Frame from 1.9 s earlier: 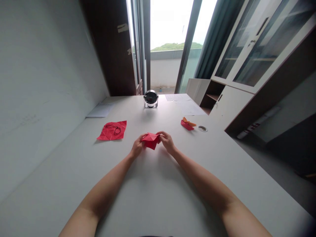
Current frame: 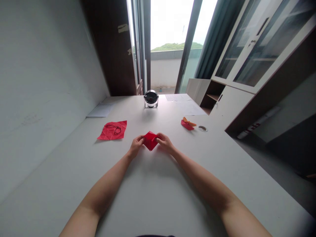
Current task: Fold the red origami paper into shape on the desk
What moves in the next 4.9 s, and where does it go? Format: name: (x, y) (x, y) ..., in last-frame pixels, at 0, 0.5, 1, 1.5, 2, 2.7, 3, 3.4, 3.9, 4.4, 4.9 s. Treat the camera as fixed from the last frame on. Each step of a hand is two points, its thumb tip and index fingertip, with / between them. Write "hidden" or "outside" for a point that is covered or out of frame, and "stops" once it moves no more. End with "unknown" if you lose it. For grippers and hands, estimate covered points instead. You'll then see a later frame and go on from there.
folded red origami paper: (150, 141) (154, 143) (152, 150) stops
left hand: (145, 139)/(148, 137) (150, 143)/(150, 134) (150, 142)/(150, 145) (147, 139)/(147, 142) stops

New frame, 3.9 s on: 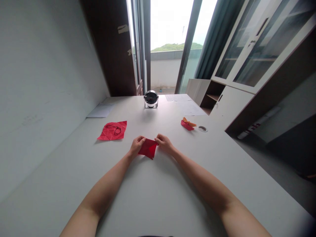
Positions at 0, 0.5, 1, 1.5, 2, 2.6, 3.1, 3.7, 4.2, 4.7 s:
folded red origami paper: (148, 148) (149, 148) (149, 150) (150, 152) (150, 152) (151, 154) (151, 154) (150, 152) (149, 149) (149, 150)

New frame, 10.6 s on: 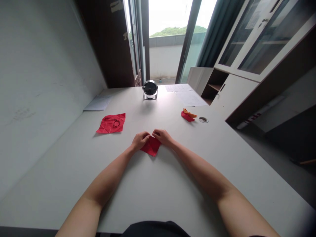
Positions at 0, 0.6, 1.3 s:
folded red origami paper: (151, 145) (151, 140) (149, 136)
left hand: (150, 136)/(151, 137) (147, 133)/(147, 135) (143, 130)/(144, 132)

